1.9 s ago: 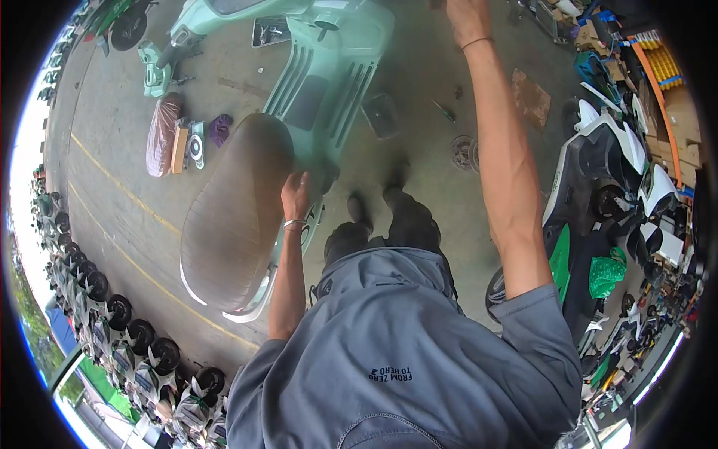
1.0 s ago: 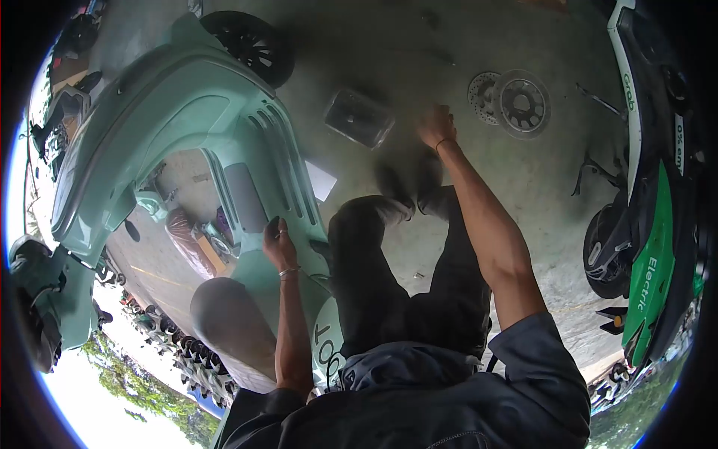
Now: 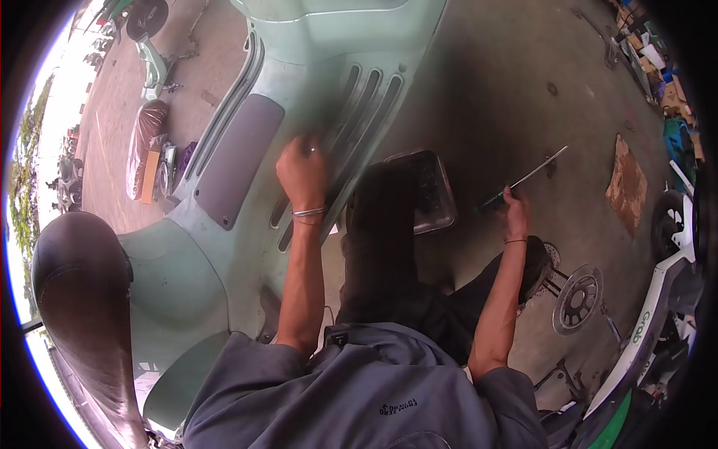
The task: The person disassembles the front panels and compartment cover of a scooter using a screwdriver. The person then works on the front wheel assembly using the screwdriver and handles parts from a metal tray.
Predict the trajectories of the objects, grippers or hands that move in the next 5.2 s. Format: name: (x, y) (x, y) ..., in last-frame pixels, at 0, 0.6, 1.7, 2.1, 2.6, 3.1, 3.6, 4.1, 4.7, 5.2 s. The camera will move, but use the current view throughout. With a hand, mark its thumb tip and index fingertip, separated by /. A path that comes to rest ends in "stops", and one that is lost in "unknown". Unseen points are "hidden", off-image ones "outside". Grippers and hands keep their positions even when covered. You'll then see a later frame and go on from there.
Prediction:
long screwdriver with green and black handle: (514, 186) (458, 219) (395, 232) (396, 236) (390, 209) (342, 209) (273, 204) (274, 210) (305, 211) (313, 198)
left hand: (318, 139)/(305, 135) (322, 128)/(330, 133) (341, 139)/(350, 145) (354, 145)/(357, 149) (327, 172)/(332, 158) (320, 255)/(328, 257) (282, 248)/(287, 244) (281, 250)/(281, 242) (300, 252)/(297, 242) (306, 255)/(296, 239)
right hand: (507, 186)/(506, 184) (450, 233)/(441, 216) (392, 258)/(390, 227) (392, 264)/(387, 234) (381, 224)/(370, 216) (348, 231)/(339, 228) (455, 190)/(456, 184) (439, 188)/(436, 181) (454, 161)/(457, 160) (467, 88)/(454, 88)

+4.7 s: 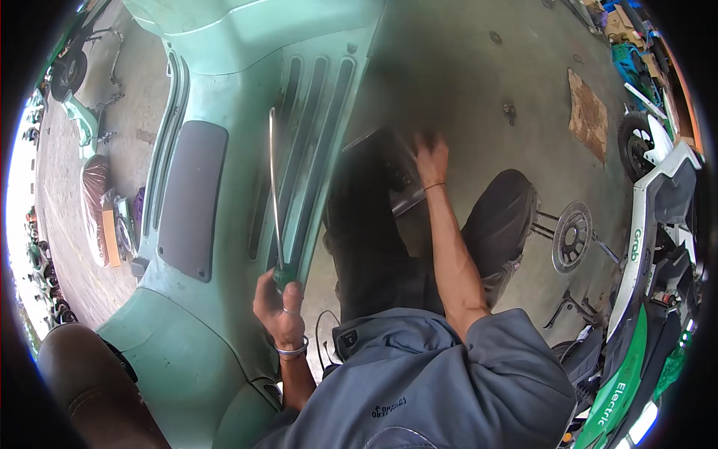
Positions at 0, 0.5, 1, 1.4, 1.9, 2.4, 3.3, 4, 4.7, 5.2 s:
long screwdriver with green and black handle: (277, 230) (284, 225) (311, 218) (319, 214) (315, 219) (304, 227) (283, 217) (280, 210) (308, 177) (312, 173)
left hand: (291, 283)/(282, 270) (299, 285)/(281, 271) (313, 278)/(289, 267) (315, 281)/(293, 268) (312, 286)/(288, 274) (304, 288)/(282, 276) (293, 283)/(271, 274) (292, 280)/(269, 271) (308, 231)/(281, 221) (314, 227)/(289, 217)
right hand: (418, 134)/(420, 132) (431, 57)/(414, 60) (360, 93)/(341, 109) (368, 102)/(349, 114) (361, 104)/(336, 109) (335, 118)/(321, 121) (322, 66)/(345, 34) (325, 63)/(353, 31) (326, 66)/(356, 30) (328, 65)/(358, 26)

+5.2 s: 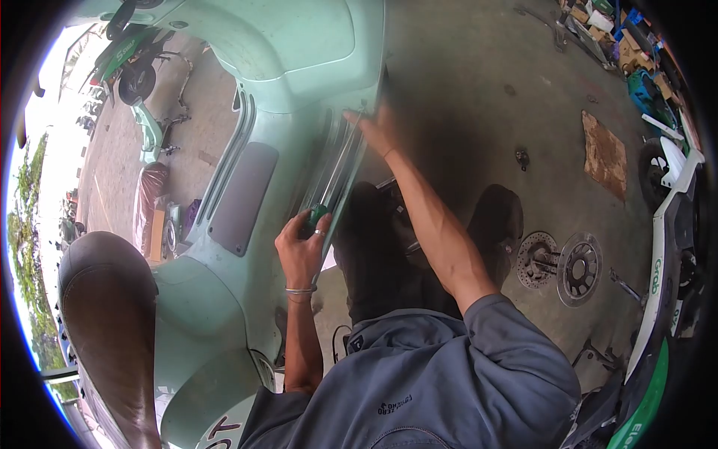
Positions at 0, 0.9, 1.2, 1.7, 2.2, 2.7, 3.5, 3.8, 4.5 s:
left hand: (326, 218)/(311, 213) (333, 215)/(315, 208) (334, 214)/(315, 208) (336, 211)/(318, 206) (313, 204)/(323, 214) (309, 206)/(320, 207) (323, 213)/(320, 206) (315, 205)/(317, 201) (324, 203)/(323, 210)

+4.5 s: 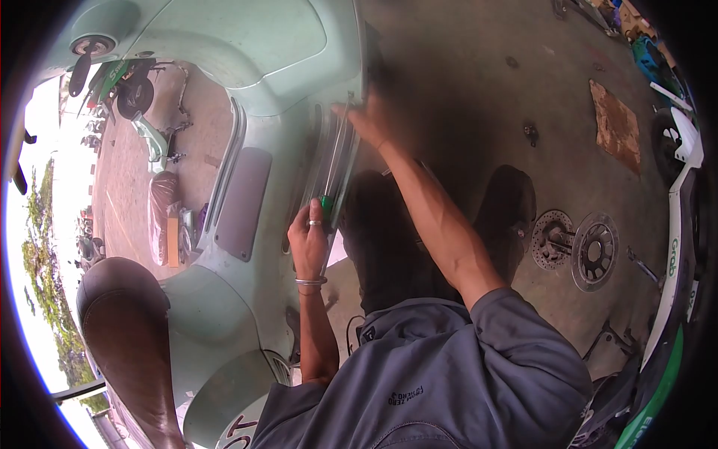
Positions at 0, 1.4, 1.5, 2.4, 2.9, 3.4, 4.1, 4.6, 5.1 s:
long screwdriver with green and black handle: (330, 174) (321, 171) (320, 171) (317, 170) (319, 184) (318, 180) stops
left hand: (319, 203)/(321, 209) (314, 200)/(302, 198) (310, 202)/(301, 200) (308, 206)/(300, 197) (299, 209)/(317, 215) (287, 206)/(314, 206) (322, 213)/(303, 197) (322, 214)/(319, 204) (322, 216)/(303, 199)
right hand: (336, 108)/(356, 80) (336, 109)/(355, 83) (336, 108)/(355, 82) (350, 120)/(364, 110) (333, 133)/(331, 136) (339, 126)/(331, 131) (342, 123)/(335, 131) stops

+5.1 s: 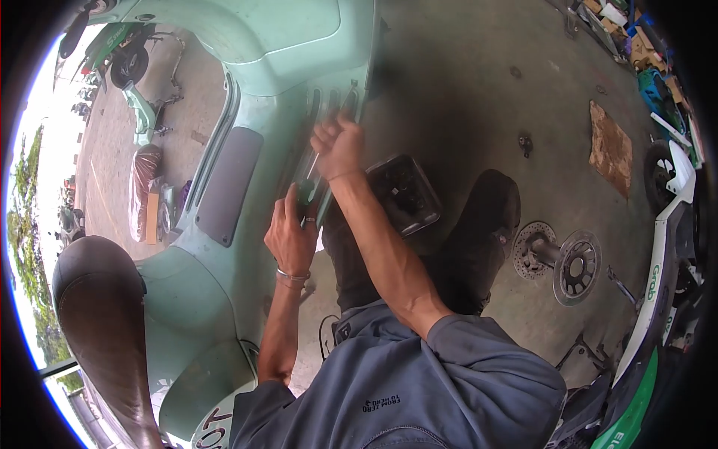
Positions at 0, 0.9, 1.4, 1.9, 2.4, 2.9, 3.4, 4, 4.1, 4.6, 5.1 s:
long screwdriver with green and black handle: (314, 164) (316, 161) (316, 160) (318, 165) (317, 161) (317, 161) (318, 162) (310, 191) (298, 195) (289, 196) (288, 195)
left hand: (311, 206)/(293, 187) (314, 201)/(299, 188) (303, 198)/(309, 199) (306, 200)/(313, 201) (303, 198)/(312, 199) (304, 197)/(297, 190) (302, 197)/(305, 194) (297, 223)/(299, 220) (288, 234)/(292, 231) (284, 230)/(288, 225) (285, 231)/(287, 225)
right hand: (342, 107)/(337, 115) (344, 104)/(336, 110) (348, 101)/(339, 109) (348, 101)/(339, 108) (349, 98)/(339, 106) (352, 96)/(338, 102) (351, 95)/(340, 102) (400, 136)/(390, 139) (445, 150)/(440, 151) (418, 183)/(416, 176) (414, 182)/(415, 178)

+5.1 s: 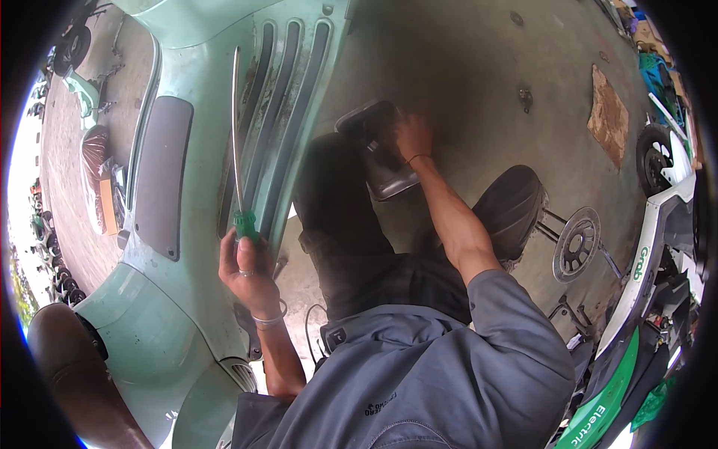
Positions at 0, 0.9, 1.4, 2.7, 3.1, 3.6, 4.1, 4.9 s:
long screwdriver with green and black handle: (238, 182) (295, 184) (366, 191) (251, 241) (76, 380) hidden hidden hidden
left hand: (240, 237)/(243, 223) (278, 263)/(276, 235) (320, 279)/(314, 252) (263, 310)/(258, 273) (183, 392)/(168, 336) unknown
right hand: (398, 133)/(398, 128) (471, 64)/(449, 54) (513, 57)/(488, 41) unknown

